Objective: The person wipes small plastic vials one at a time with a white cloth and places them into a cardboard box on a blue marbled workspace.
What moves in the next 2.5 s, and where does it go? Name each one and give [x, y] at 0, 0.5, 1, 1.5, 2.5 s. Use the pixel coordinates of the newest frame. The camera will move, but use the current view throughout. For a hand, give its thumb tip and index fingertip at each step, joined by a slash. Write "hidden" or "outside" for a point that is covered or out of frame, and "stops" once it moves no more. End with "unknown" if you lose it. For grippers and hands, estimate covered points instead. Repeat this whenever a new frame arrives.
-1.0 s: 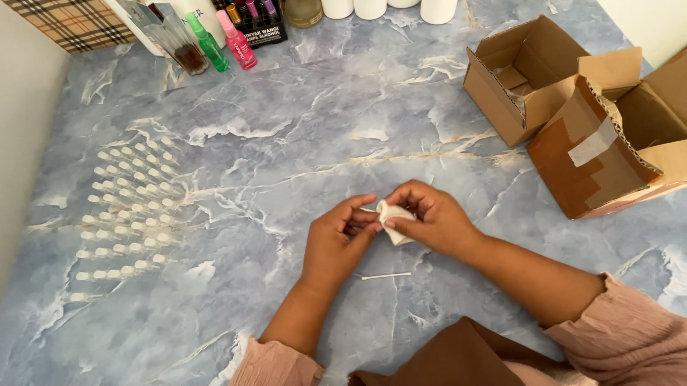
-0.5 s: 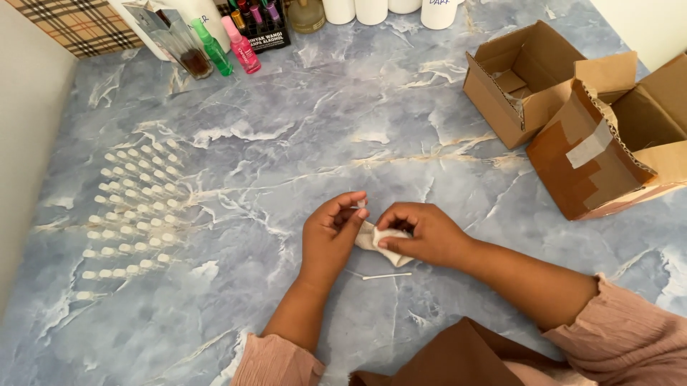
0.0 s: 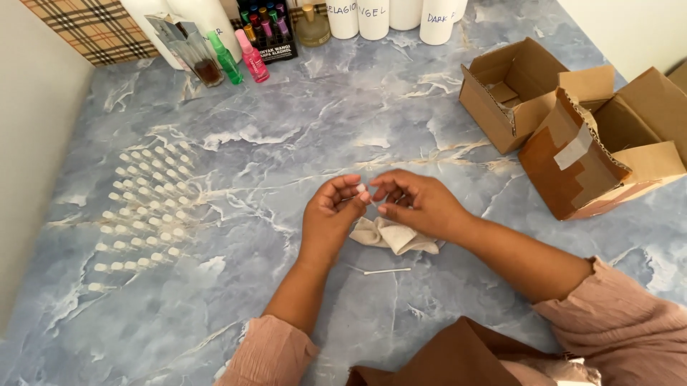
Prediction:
small clear plastic vial: [359, 192] [356, 154] [368, 166] stops
left hand: [365, 195]/[357, 180] [354, 153]/[342, 133] [368, 179]/[366, 159] [366, 177]/[366, 165] [363, 173]/[364, 160]
right hand: [379, 209]/[374, 183] [369, 149]/[370, 136] [370, 159]/[368, 150] [369, 163]/[363, 158] [371, 188]/[356, 152]

